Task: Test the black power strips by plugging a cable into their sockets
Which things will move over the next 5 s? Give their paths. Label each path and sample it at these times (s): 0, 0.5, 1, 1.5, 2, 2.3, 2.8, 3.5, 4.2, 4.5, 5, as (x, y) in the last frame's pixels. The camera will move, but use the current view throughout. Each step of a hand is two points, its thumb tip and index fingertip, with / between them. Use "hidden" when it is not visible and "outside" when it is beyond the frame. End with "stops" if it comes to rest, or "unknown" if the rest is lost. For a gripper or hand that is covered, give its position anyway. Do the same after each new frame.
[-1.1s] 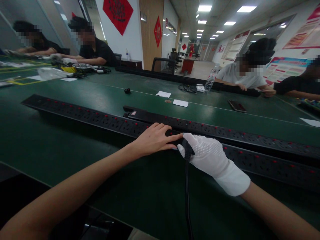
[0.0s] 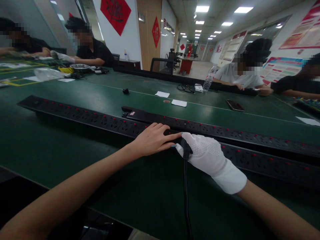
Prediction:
long black power strip: (171, 137) (171, 136) (171, 137) (172, 137) (172, 141) (173, 141) (179, 142) (171, 139) stops
black cable with plug: (186, 155) (186, 155) (185, 155) (186, 155) (187, 158) (187, 157) (205, 166) (197, 156) (191, 155) (197, 147) (191, 154)
left hand: (173, 145)/(181, 133) (175, 144)/(180, 133) (173, 142)/(180, 133) (173, 142)/(181, 133) (177, 156)/(184, 132) (175, 155)/(184, 133) (181, 159)/(193, 140) (182, 156)/(183, 130) stops
right hand: (180, 145)/(184, 137) (177, 147)/(184, 137) (179, 143)/(183, 137) (179, 142)/(184, 137) (180, 153)/(184, 138) (182, 154)/(184, 139) (197, 156)/(202, 147) (185, 140)/(191, 139) (182, 141)/(188, 138) (184, 137)/(189, 136) (182, 144)/(187, 138)

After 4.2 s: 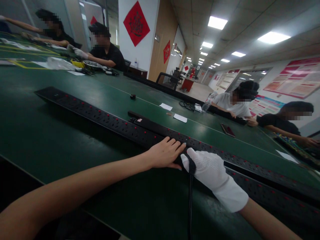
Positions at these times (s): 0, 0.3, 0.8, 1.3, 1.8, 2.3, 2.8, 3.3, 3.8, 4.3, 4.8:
long black power strip: (175, 149) (174, 149) (175, 151) (178, 156) stops
black cable with plug: (192, 170) (197, 163) (191, 169) (188, 177) stops
left hand: (183, 168)/(185, 144) (183, 168)/(185, 144) (183, 167)/(186, 145) (179, 170)/(190, 151) stops
right hand: (185, 155)/(190, 153) (187, 152)/(191, 152) (185, 158)/(189, 153) (186, 165)/(189, 158) stops

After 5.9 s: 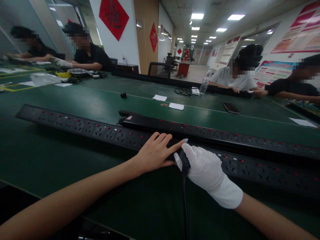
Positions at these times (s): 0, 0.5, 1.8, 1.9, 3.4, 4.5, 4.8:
long black power strip: (170, 147) (172, 147) (170, 147) (169, 146) (166, 141) stops
black cable with plug: (185, 167) (186, 168) (186, 168) (186, 165) (231, 164) (187, 161) (186, 161)
left hand: (175, 160)/(184, 139) (176, 160)/(184, 139) (171, 161)/(171, 135) (169, 160)/(169, 134) (179, 160)/(185, 134) (179, 158)/(180, 130) (178, 158)/(181, 132)
right hand: (180, 155)/(183, 147) (180, 156)/(183, 147) (180, 153)/(184, 147) (181, 151)/(184, 145) (214, 149)/(212, 141) (178, 152)/(184, 144) (179, 151)/(185, 147)

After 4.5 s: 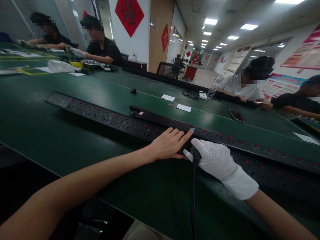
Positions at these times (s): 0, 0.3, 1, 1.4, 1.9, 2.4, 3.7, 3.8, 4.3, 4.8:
left hand: (188, 156)/(192, 130) (188, 157)/(193, 132) (189, 159)/(194, 134) (189, 158)/(193, 136) (188, 157)/(193, 137) (188, 157)/(190, 138) (189, 156)/(190, 134) unknown

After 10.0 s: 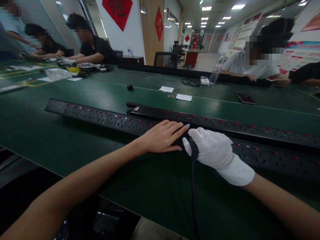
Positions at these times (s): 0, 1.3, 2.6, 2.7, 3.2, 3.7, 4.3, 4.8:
long black power strip: (178, 135) (173, 127) (172, 128) (173, 129) (175, 132) (183, 139) stops
black cable with plug: (194, 153) (206, 125) (181, 136) (181, 136) (181, 136) (181, 136) (202, 153) (203, 153)
left hand: (182, 149)/(187, 128) (179, 141)/(175, 120) (178, 141)/(174, 120) (178, 141)/(175, 120) (175, 145)/(175, 120) (183, 154)/(179, 127) (183, 152)/(179, 126) (183, 151)/(179, 127)
right hand: (187, 139)/(192, 134) (190, 116)/(193, 118) (187, 143)/(184, 118) (194, 145)/(191, 123) (202, 148)/(207, 130) (214, 157)/(223, 138) (193, 143)/(198, 140) (193, 142)/(198, 139)

